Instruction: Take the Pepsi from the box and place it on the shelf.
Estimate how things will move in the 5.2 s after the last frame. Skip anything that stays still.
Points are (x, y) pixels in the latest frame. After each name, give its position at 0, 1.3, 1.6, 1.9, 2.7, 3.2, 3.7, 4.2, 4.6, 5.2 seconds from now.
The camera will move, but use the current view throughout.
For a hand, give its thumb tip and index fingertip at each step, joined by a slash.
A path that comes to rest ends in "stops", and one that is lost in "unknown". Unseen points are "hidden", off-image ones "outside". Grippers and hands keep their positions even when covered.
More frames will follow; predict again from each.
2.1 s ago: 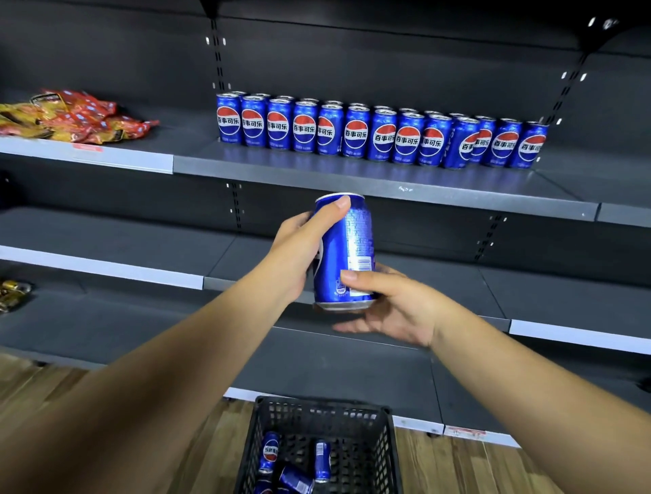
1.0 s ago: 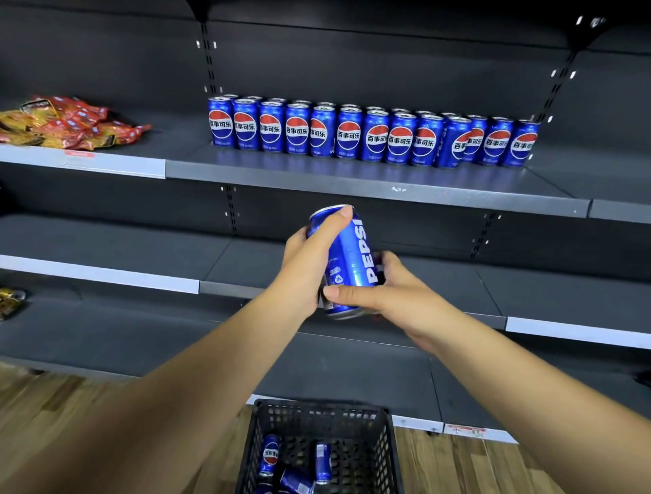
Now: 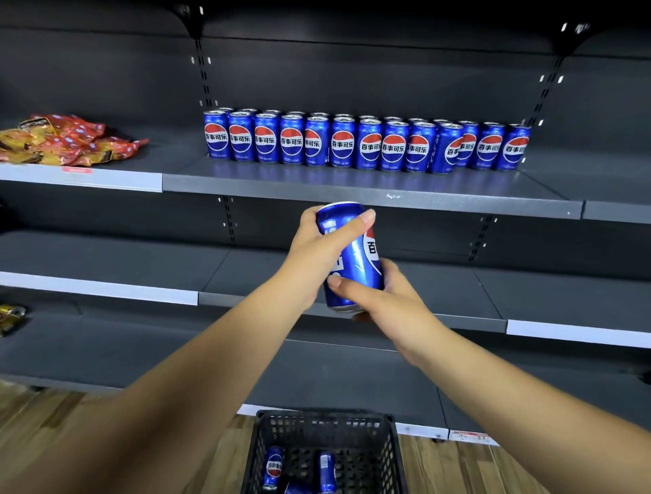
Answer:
blue Pepsi can: (349, 257) (440, 207) (493, 173) (511, 156) (478, 148) (472, 147) (479, 147) (477, 149) (477, 149) hidden
left hand: (370, 213)/(345, 211) (396, 208)/(406, 207) (431, 175)/(443, 173) (444, 163)/(455, 162) (461, 162)/(460, 159) (458, 156)/(460, 160) (457, 162)/(452, 158) (432, 183)/(430, 177) (404, 226)/(397, 215) (366, 335)/(351, 316)
right hand: (323, 279)/(344, 261) (416, 232)/(439, 216) (473, 193)/(491, 180) (493, 177)/(507, 162) (463, 163)/(476, 159) (455, 168)/(474, 160) (468, 164)/(490, 148) (447, 188)/(469, 175) (409, 224)/(428, 209) (403, 340)/(408, 318)

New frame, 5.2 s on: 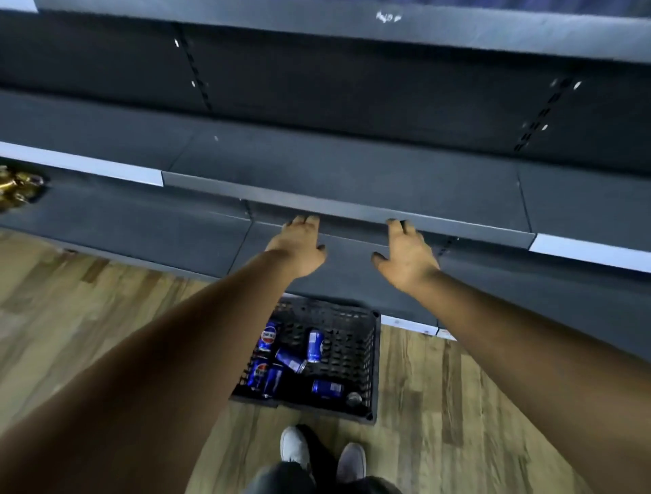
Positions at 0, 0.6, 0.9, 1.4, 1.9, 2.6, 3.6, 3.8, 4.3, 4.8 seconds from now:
blue Pepsi can: (327, 388) (327, 388) (327, 388) (327, 388) (327, 388) (322, 392) (310, 380) (314, 367) (355, 284) (348, 197)
left hand: (324, 242)/(313, 214) (254, 322)/(246, 306) (253, 350)/(251, 330) (288, 359)/(286, 349) (302, 364)/(299, 363) (304, 358)/(302, 353) (287, 370)/(284, 374) (298, 356)/(297, 372) (320, 251)/(359, 297) (322, 149)/(342, 186)
right hand: (373, 251)/(389, 223) (320, 312)/(337, 302) (320, 341)/(327, 335) (325, 349)/(324, 345) (327, 378)/(328, 377) (328, 402)/(334, 389) (304, 376)/(315, 371) (307, 358)/(321, 355) (333, 254)/(365, 270) (338, 184)/(364, 195)

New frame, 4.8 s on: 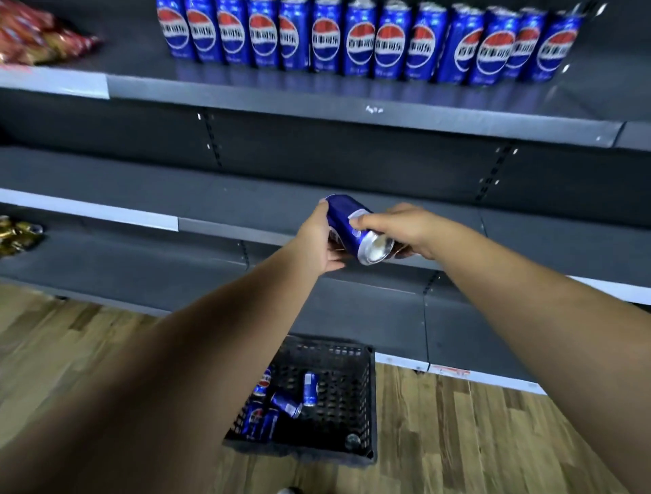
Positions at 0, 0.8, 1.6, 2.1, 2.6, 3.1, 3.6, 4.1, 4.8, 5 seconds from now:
blue Pepsi can: (356, 229) (311, 162) (308, 139) (306, 149) (309, 165) (308, 176) (357, 137) (507, 57) (551, 55) (544, 52)
left hand: (333, 198)/(346, 225) (319, 108)/(321, 141) (321, 94)/(319, 111) (296, 73)/(339, 120) (335, 89)/(340, 127) (321, 124)/(325, 148) (356, 79)/(371, 116) (455, 59)/(460, 63) (500, 80)/(506, 84) (496, 77)/(501, 84)
right hand: (347, 222)/(364, 230) (295, 198)/(326, 166) (290, 196)/(322, 143) (292, 204)/(311, 154) (297, 215)/(303, 165) (283, 221)/(308, 182) (321, 176)/(352, 158) (465, 91)/(500, 75) (517, 87)/(547, 69) (510, 81)/(541, 65)

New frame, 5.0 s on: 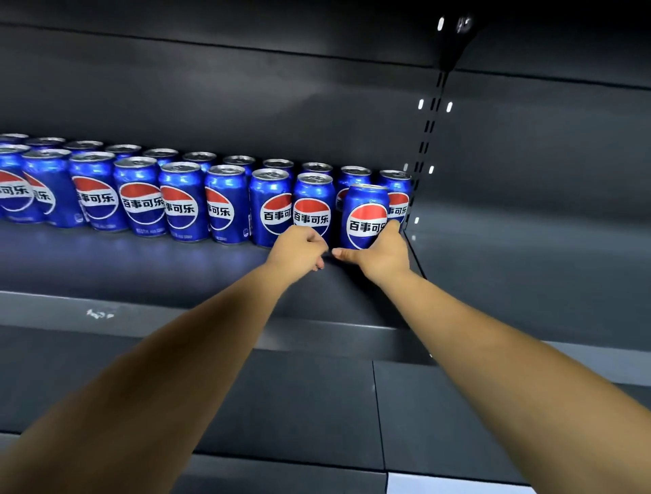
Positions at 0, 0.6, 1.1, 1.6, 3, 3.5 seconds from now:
left hand: (318, 242)/(325, 250) (322, 243)/(322, 251) (330, 250)/(325, 261) (278, 288)/(286, 297) outside outside
right hand: (333, 250)/(373, 228) (328, 247)/(368, 223) (323, 253)/(366, 223) (316, 292)/(344, 264) outside outside

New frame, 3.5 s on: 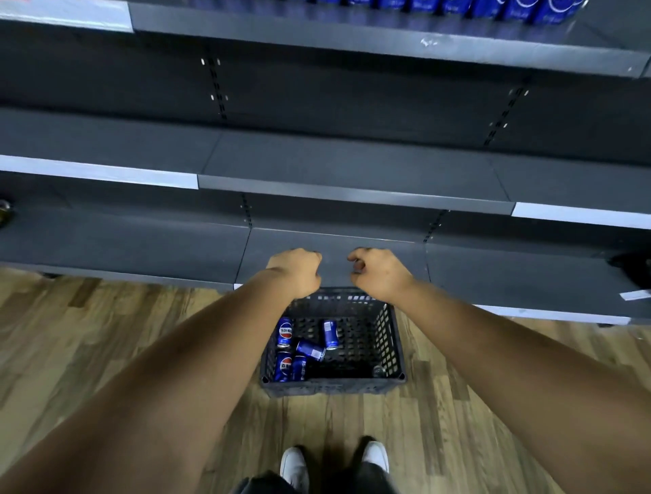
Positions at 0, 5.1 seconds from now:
left hand: (317, 268)/(314, 256) (309, 344)/(310, 351)

